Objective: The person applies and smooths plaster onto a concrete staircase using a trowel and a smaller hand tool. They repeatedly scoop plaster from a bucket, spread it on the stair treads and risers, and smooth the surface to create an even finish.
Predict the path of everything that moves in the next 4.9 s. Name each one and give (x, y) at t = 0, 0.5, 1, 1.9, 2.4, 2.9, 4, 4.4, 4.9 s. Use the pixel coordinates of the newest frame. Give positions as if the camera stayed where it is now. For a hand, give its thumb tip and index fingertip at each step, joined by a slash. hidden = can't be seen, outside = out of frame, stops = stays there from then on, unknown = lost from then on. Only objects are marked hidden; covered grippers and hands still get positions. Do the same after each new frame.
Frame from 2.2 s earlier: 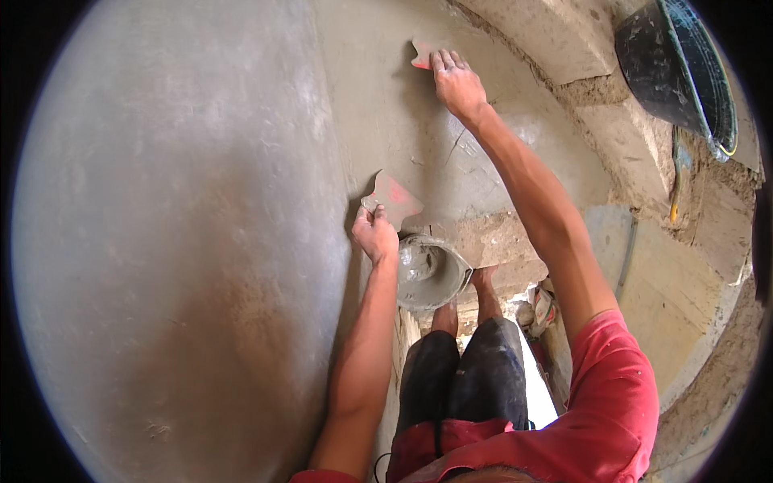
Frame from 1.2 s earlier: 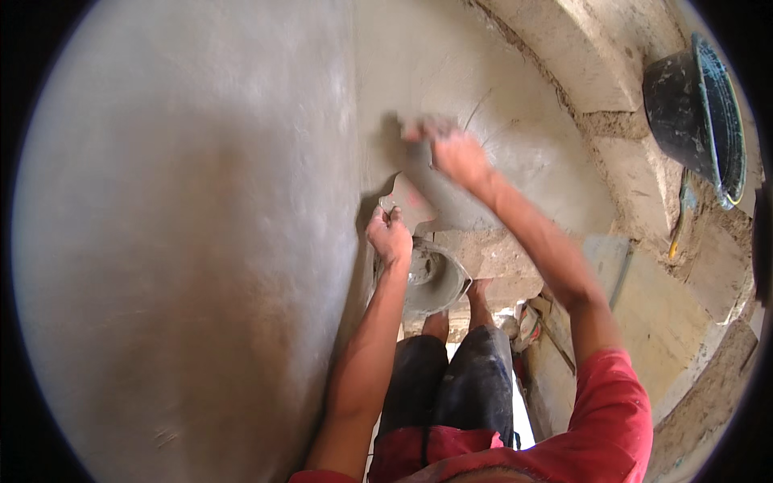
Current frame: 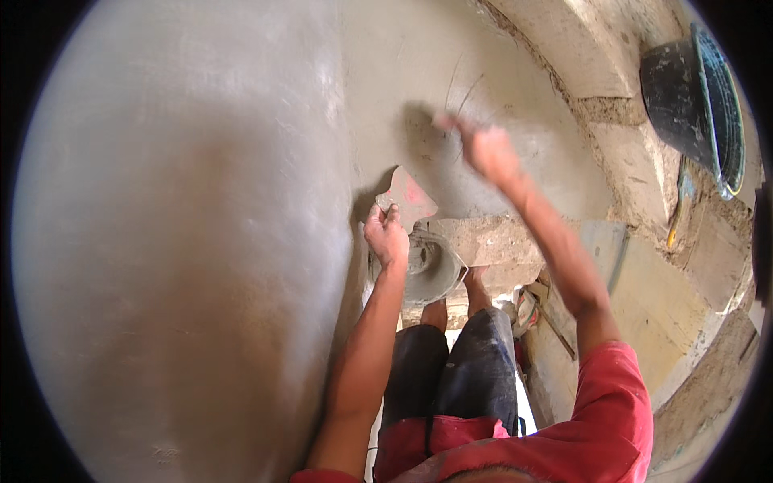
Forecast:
red plastic plaster scraper: (406, 198) (397, 194) (400, 195) (394, 203) (397, 211) (402, 218) (424, 215) (535, 255) (710, 378)
red plastic plaster scraper: (452, 122) (440, 189) (489, 136) (472, 141) (417, 173) (449, 89) (495, 173) (628, 291) (717, 321)
left hand: (394, 210)/(394, 208) (386, 205)/(388, 203) (385, 202)/(387, 197) (379, 209)/(381, 206) (387, 218)/(387, 217) (387, 228)/(388, 224) (402, 218)/(404, 207) (505, 253)/(509, 227) (707, 409)/(725, 356)
right hand: (471, 136)/(446, 119) (455, 213)/(445, 188) (495, 164)/(491, 138) (482, 159)/(474, 142) (434, 188)/(425, 164) (463, 113)/(463, 96) (516, 194)/(513, 181) (637, 313)/(648, 301) (698, 332)/(720, 342)

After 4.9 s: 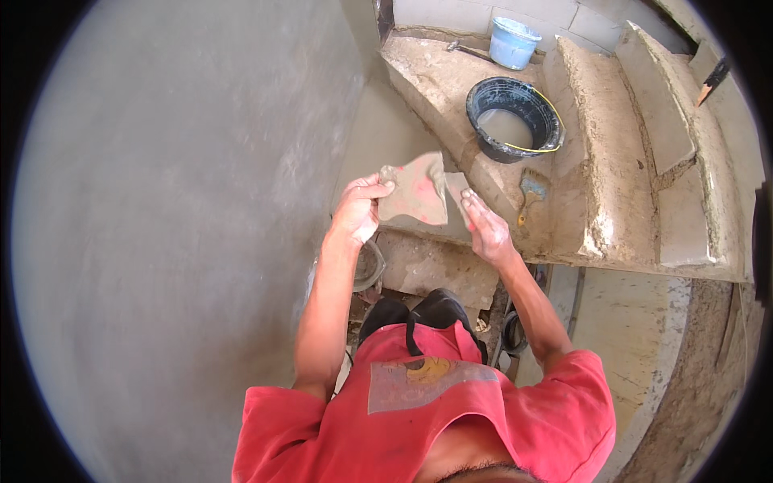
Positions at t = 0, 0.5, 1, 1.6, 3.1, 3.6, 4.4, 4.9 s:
red plastic plaster scraper: (414, 191) (429, 201) (412, 210) (445, 253) (395, 252) (389, 264) (357, 281) (348, 320)
red plastic plaster scraper: (459, 196) (466, 193) (458, 244) (470, 271) (440, 215) (436, 218) (386, 258) (363, 287)
left hand: (391, 184)/(400, 173) (415, 188)/(423, 178) (394, 211)/(395, 198) (437, 253)/(439, 247) (384, 254)/(386, 252) (380, 263)/(380, 263) (348, 286)/(348, 284) (341, 318)/(340, 316)
right hand: (476, 221)/(466, 202) (488, 192)/(474, 183) (481, 271)/(475, 248) (480, 294)/(477, 273) (437, 227)/(440, 216) (430, 230)/(438, 222) (384, 265)/(388, 259) (366, 274)/(367, 276)

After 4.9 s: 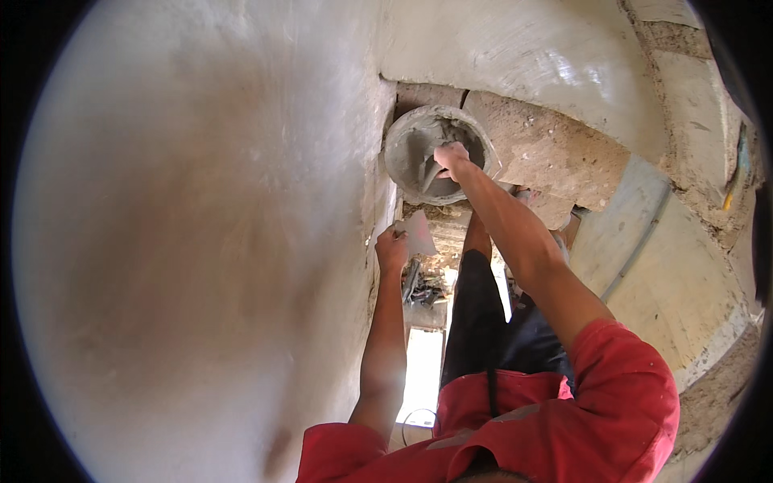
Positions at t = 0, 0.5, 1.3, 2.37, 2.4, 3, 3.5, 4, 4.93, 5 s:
red plastic plaster scraper: (415, 234) (421, 220) (420, 227) (575, 158) (575, 154) (548, 162) (574, 172) (547, 161) (411, 201) (412, 206)
red plastic plaster scraper: (432, 173) (405, 161) (503, 142) (646, 163) (651, 158) (632, 149) (641, 156) (640, 159) (427, 160) (426, 160)
left hand: (405, 234)/(402, 227) (414, 216)/(412, 203) (407, 228)/(406, 221) (568, 150)/(567, 146) (567, 149)/(566, 146) (538, 164)/(539, 161) (567, 168)/(564, 161) (534, 157)/(537, 155) (401, 200)/(399, 191) (404, 202)/(403, 193)
right hand: (437, 152)/(436, 152) (415, 145)/(415, 146) (533, 150)/(524, 137) (636, 183)/(647, 167) (641, 182)/(652, 167) (627, 174)/(638, 158) (624, 164)/(643, 160) (620, 174)/(637, 168) (425, 138)/(428, 145) (423, 138)/(425, 143)

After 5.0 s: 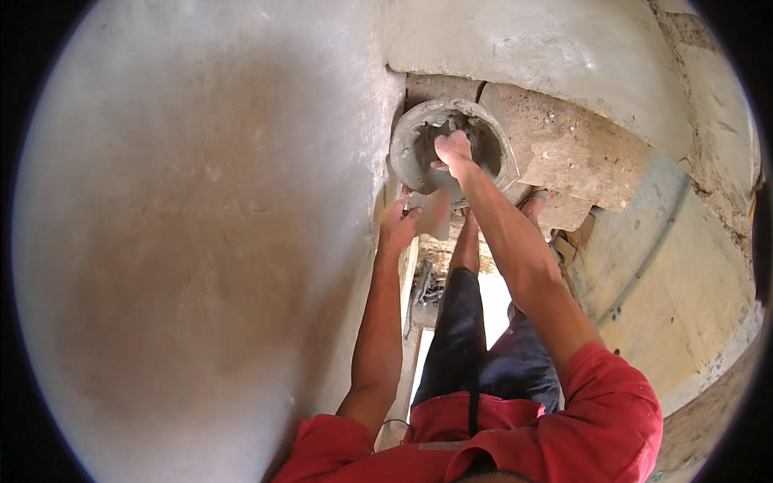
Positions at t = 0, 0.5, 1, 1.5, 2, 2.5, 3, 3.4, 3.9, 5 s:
red plastic plaster scraper: (429, 213) (433, 215) (429, 214) (635, 163) (681, 164) (669, 138) (663, 144) (616, 164) (593, 164) (562, 167)
red plastic plaster scraper: (442, 162) (423, 153) (478, 163) (697, 213) (688, 183) (687, 189) (693, 167) (681, 154) (659, 147) (686, 139)
left hand: (420, 209)/(419, 198) (420, 211)/(419, 198) (408, 210)/(402, 203) (628, 149)/(615, 127) (682, 157)/(680, 144) (666, 141)/(666, 129) (659, 140)/(655, 128) (608, 163)/(605, 154) (582, 161)/(583, 156) (548, 168)/(549, 158)
right hand: (439, 138)/(441, 143) (436, 142)/(431, 142) (496, 174)/(489, 165) (688, 236)/(700, 220) (678, 211)/(694, 199) (675, 220)/(688, 204) (690, 190)/(695, 176) (669, 171)/(681, 158) (650, 165)/(662, 154) (675, 155)/(682, 144)

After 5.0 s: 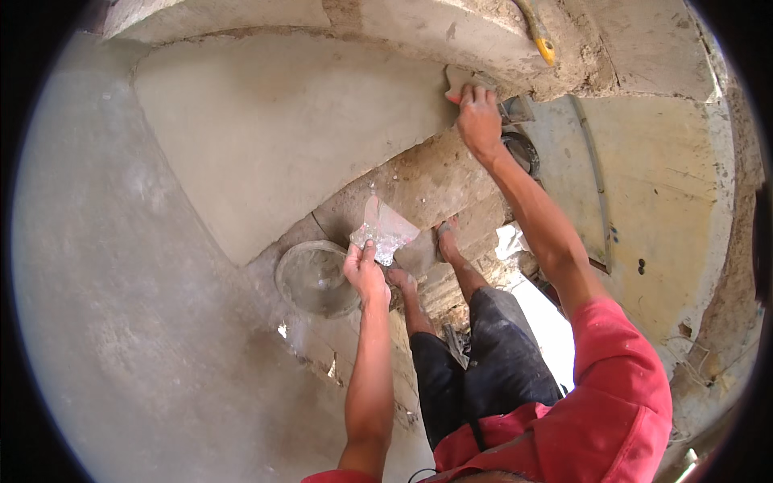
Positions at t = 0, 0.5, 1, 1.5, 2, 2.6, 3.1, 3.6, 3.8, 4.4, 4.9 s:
red plastic plaster scraper: (383, 229) (381, 214) (375, 219) (363, 235) (356, 245) (345, 253) (287, 242) (288, 237) (284, 235) (276, 247) (262, 251)
red plastic plaster scraper: (465, 82) (402, 122) (404, 142) (377, 150) (330, 165) (374, 142) (321, 184) (402, 99) (314, 151) (352, 120) (291, 200)
left hand: (371, 242)/(368, 233) (367, 228)/(366, 222) (364, 235)/(359, 227) (350, 248)/(348, 245) (348, 259)/(344, 253) (334, 264)/(335, 261) (280, 256)/(282, 252) (277, 251)/(276, 245) (274, 248)/(273, 241) (269, 263)/(269, 256) (254, 262)/(256, 258)
right hand: (470, 107)/(467, 90) (413, 137)/(414, 123) (409, 163)/(412, 149) (390, 165)/(392, 149) (334, 183)/(340, 169) (378, 163)/(376, 150) (326, 202)/(330, 187) (392, 112)/(399, 108) (327, 154)/(331, 146) (354, 135)/(355, 129) (294, 227)/(302, 215)

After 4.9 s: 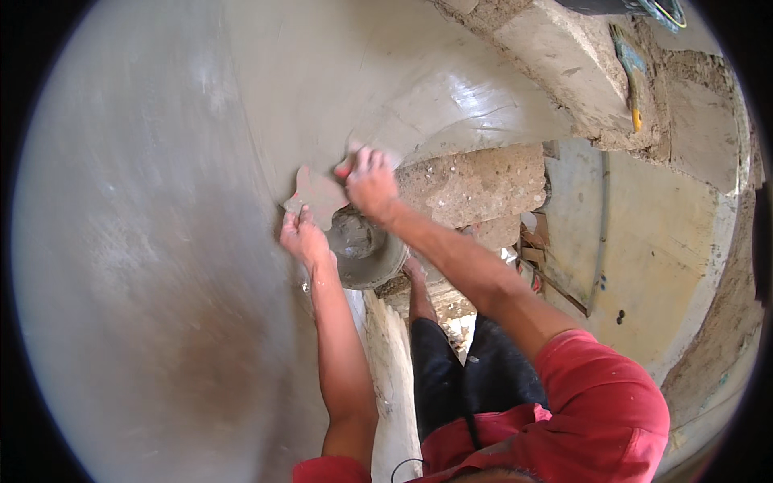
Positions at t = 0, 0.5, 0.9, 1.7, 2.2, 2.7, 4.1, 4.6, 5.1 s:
red plastic plaster scraper: (315, 197) (321, 215) (359, 216) (440, 179) (432, 229) (354, 241) (343, 261) (364, 270) (380, 285)
red plastic plaster scraper: (358, 155) (446, 115) (410, 169) (503, 191) (492, 168) (364, 148) (343, 214) (395, 243) (462, 217)
left hand: (303, 206)/(305, 202) (308, 226)/(309, 217) (339, 222)/(339, 210) (426, 194)/(418, 173) (424, 248)/(416, 232) (347, 256)/(345, 252) (335, 269)/(335, 269) (343, 282)/(340, 266) (359, 305)/(348, 284)
right hand: (353, 183)/(363, 174) (446, 134)/(454, 123) (430, 196)/(414, 175) (522, 192)/(511, 190) (509, 162)/(495, 158) (376, 160)/(367, 133) (354, 229)/(356, 210) (420, 263)/(404, 241) (489, 244)/(467, 224)

